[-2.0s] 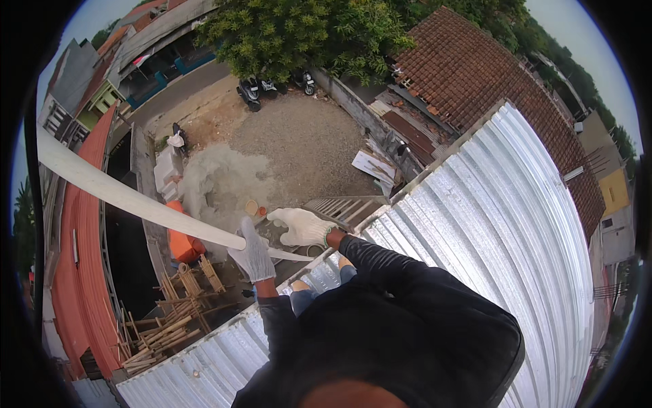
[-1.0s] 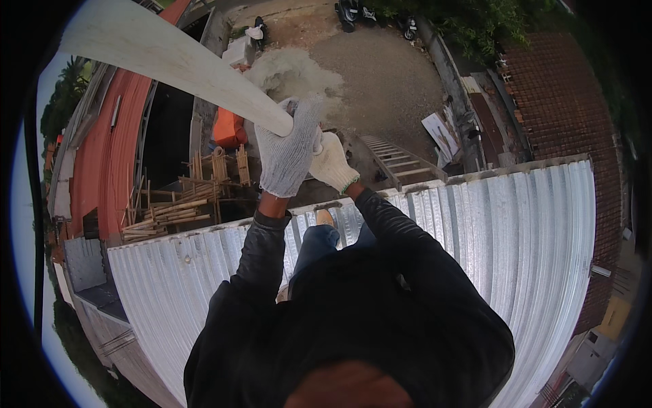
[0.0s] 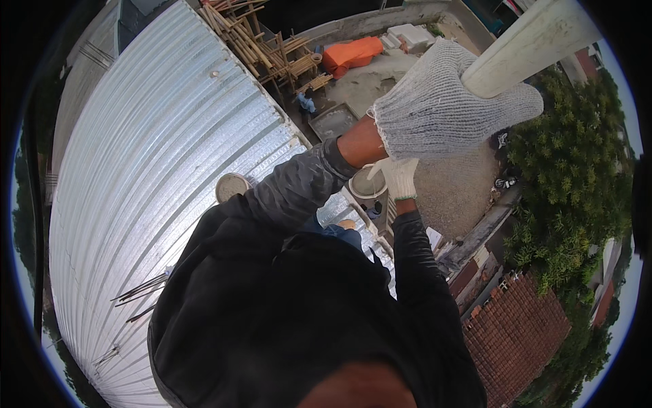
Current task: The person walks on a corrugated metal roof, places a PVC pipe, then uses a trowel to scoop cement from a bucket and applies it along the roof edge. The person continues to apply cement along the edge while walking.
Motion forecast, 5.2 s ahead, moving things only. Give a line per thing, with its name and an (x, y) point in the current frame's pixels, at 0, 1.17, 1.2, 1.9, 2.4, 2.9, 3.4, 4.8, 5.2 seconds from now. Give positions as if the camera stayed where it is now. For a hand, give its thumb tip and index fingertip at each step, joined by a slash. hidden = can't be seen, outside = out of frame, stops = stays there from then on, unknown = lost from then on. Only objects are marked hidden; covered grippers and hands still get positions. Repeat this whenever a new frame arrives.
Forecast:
long white PVC pipe: (489, 73) (148, 219) (147, 227) (127, 265) (135, 293) (146, 311) (152, 296) (211, 384) (236, 377)
pink bucket of cement: (368, 182) (161, 329) (159, 332) (143, 334) (144, 319) (241, 240) stops
left hand: (492, 123)/(492, 94) (42, 252)/(49, 226) (43, 259)/(50, 234) (58, 307)/(60, 290) unknown
right hand: (382, 129)/(382, 138) (118, 284)/(133, 282) (117, 291)/(134, 290) (119, 321)/(136, 319) (152, 315)/(167, 308) (161, 330)/(173, 323) (184, 314)/(190, 306) (307, 368)/(312, 355) (301, 368)/(307, 359)

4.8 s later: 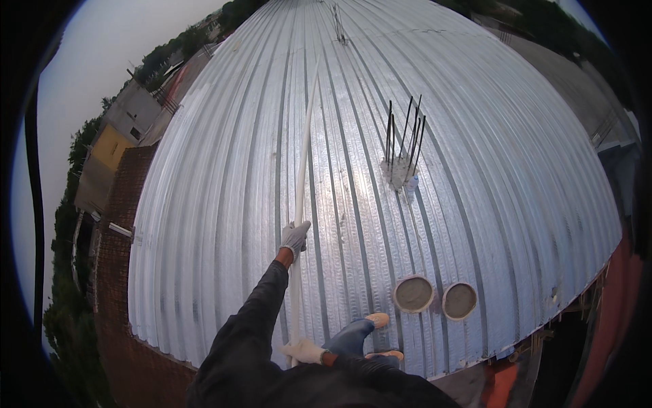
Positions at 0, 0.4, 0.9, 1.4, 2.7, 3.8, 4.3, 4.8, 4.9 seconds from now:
long white PVC pipe: (300, 204) (296, 245) (305, 268) (326, 268) (355, 246) hidden hidden hidden hidden
pink bucket of cement: (459, 301) (459, 301) (459, 301) (459, 301) (459, 301) (446, 307) (458, 301) (484, 291) (499, 282)
left hand: (310, 220)/(304, 228) (273, 306)/(293, 316) (301, 355)/(304, 364) (330, 306)/(327, 306) (380, 300)/(373, 300) (428, 322)/(430, 325) (448, 305)/(444, 307) (470, 290)/(462, 281) (487, 284)/(478, 278)
right hand: (278, 348)/(289, 358) (277, 329)/(283, 337) (299, 293)/(307, 291) (442, 390)/(445, 393) (400, 387)/(396, 390) (434, 399)/(426, 401) (487, 385)/(481, 385) (507, 389)/(504, 397) (525, 372)/(524, 377)

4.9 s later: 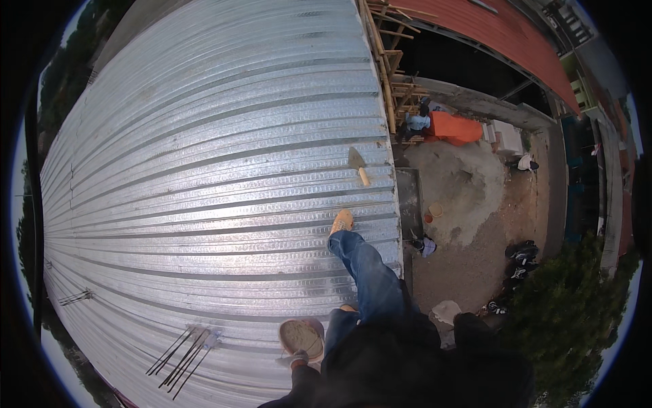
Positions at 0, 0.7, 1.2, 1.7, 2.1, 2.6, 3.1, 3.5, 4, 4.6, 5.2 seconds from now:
pink bucket of cement: (302, 340) (255, 213) (246, 141) (301, 73) (345, 45) (338, 47) (311, 40) (318, 51) (340, 61) (344, 60) (344, 57)
wooden-handled trowel: (359, 165) (359, 165) (359, 165) (359, 165) (359, 165) (359, 165) (353, 175) (362, 176) (394, 84) (348, 42) (349, 46)
left hand: (301, 346)/(295, 346) (263, 224)/(253, 228) (216, 121)/(233, 134) (291, 48)/(289, 62) (342, 25)/(339, 33) (341, 30)/(335, 32) (324, 22)/(321, 22) (327, 27)/(325, 30) (337, 32)/(337, 37) stops
right hand: (433, 310)/(438, 315) (413, 125)/(417, 125) (382, 256)/(380, 263) (399, 136)/(394, 140) (398, 156)/(395, 161) (347, 159)/(353, 165) (347, 185)/(354, 186) (360, 188)/(363, 193) (394, 95)/(398, 95) (348, 49)/(353, 52) (355, 51)/(356, 50)

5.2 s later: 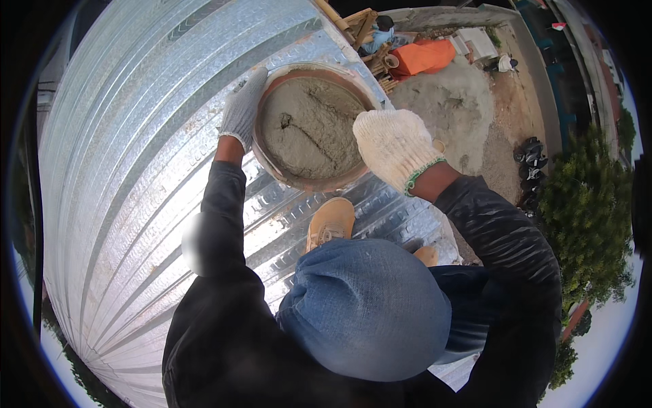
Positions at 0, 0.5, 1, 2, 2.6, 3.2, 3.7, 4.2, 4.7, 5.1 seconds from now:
pink bucket of cement: (314, 126) (292, 121) (256, 122) (402, 217) (405, 218) (361, 195) (351, 202) (336, 209) (339, 209) (344, 213)
wooden-handled trowel: (336, 133) (402, 80) (368, 76) (475, 199) (434, 245) (449, 247) (466, 217) (430, 193) (434, 197) (430, 193)
left hand: (261, 71)/(267, 80) (243, 69)/(255, 75) (221, 73)/(231, 81) (361, 165)/(362, 165) (375, 166)/(371, 169) (332, 137)/(333, 145) (320, 142)/(325, 145) (303, 148)/(307, 150) (306, 146)/(319, 151) (312, 149)/(316, 154)
right hand: (366, 145)/(364, 136) (443, 155)/(447, 130) (366, 125)/(362, 129) (486, 249)/(493, 244) (450, 273)/(445, 277) (468, 281)/(464, 282) (475, 250)/(473, 251) (437, 234)/(443, 226) (441, 238)/(443, 228) (438, 230)/(441, 222)

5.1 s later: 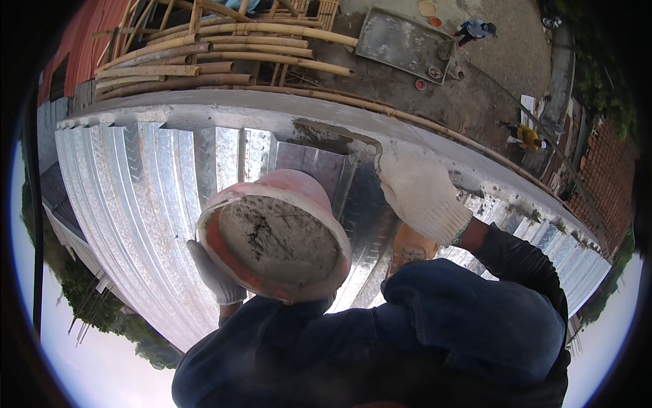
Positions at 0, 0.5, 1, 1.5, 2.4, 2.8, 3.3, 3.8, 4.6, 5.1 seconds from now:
pink bucket of cement: (275, 239) (274, 240) (276, 235) (292, 229) (286, 223) (282, 224) (278, 232) (275, 235) (274, 238) (279, 225)
wooden-handled trowel: (351, 138) (376, 154) (376, 162) (377, 207) (359, 207) (339, 134) (331, 149) (326, 137) (393, 136) (409, 158)
left hand: (189, 245)/(210, 223) (190, 246)/(213, 222) (189, 245)/(210, 220) (202, 247)/(215, 231) (194, 232)/(213, 209) (191, 238)/(214, 213) (190, 242)/(212, 217) (189, 245)/(209, 221) (187, 248)/(206, 225) (192, 236)/(211, 217)
right hand: (389, 186)/(388, 171) (422, 202)/(420, 188) (417, 208)/(420, 197) (445, 283)/(452, 249) (417, 294)/(425, 270) (379, 188)/(389, 174) (384, 206)/(378, 188) (380, 178)/(368, 164) (448, 189)/(441, 174) (463, 220)/(457, 192)

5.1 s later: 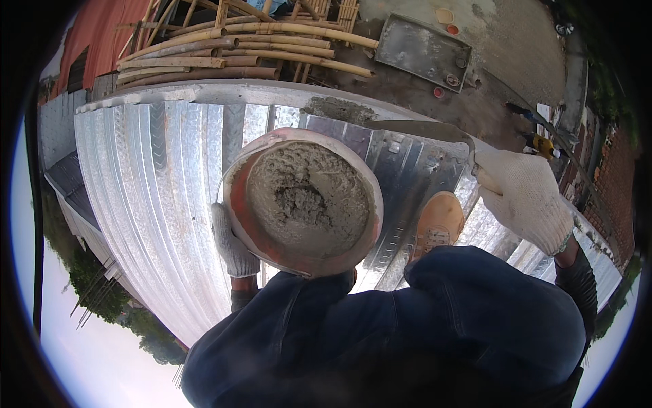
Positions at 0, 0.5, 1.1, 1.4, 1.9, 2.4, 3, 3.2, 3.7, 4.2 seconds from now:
pink bucket of cement: (303, 203) (337, 206) (309, 199) (309, 202) (303, 214) (298, 220) (297, 227) (297, 233) (297, 224) (298, 226)
wooden-handled trowel: (433, 133) (413, 193) (384, 200) (398, 104) (365, 130) (359, 117) (387, 127) (408, 122) (417, 131) (392, 103)
left hand: (212, 208)/(233, 192) (239, 218)/(263, 211) (223, 217)/(240, 199) (222, 219)/(241, 198) (218, 223)/(239, 204) (214, 230)/(236, 209) (213, 235)/(237, 209) (212, 239)/(239, 214) (212, 232)/(238, 207) (216, 234)/(239, 210)
right hand: (486, 192)/(479, 165) (448, 257)/(460, 240) (446, 267)/(447, 238) (439, 169)/(454, 154) (413, 186)/(409, 170) (411, 165)/(401, 150) (442, 175)/(425, 158) (460, 171)/(450, 157) (469, 156)/(463, 145) (450, 133)/(446, 122)

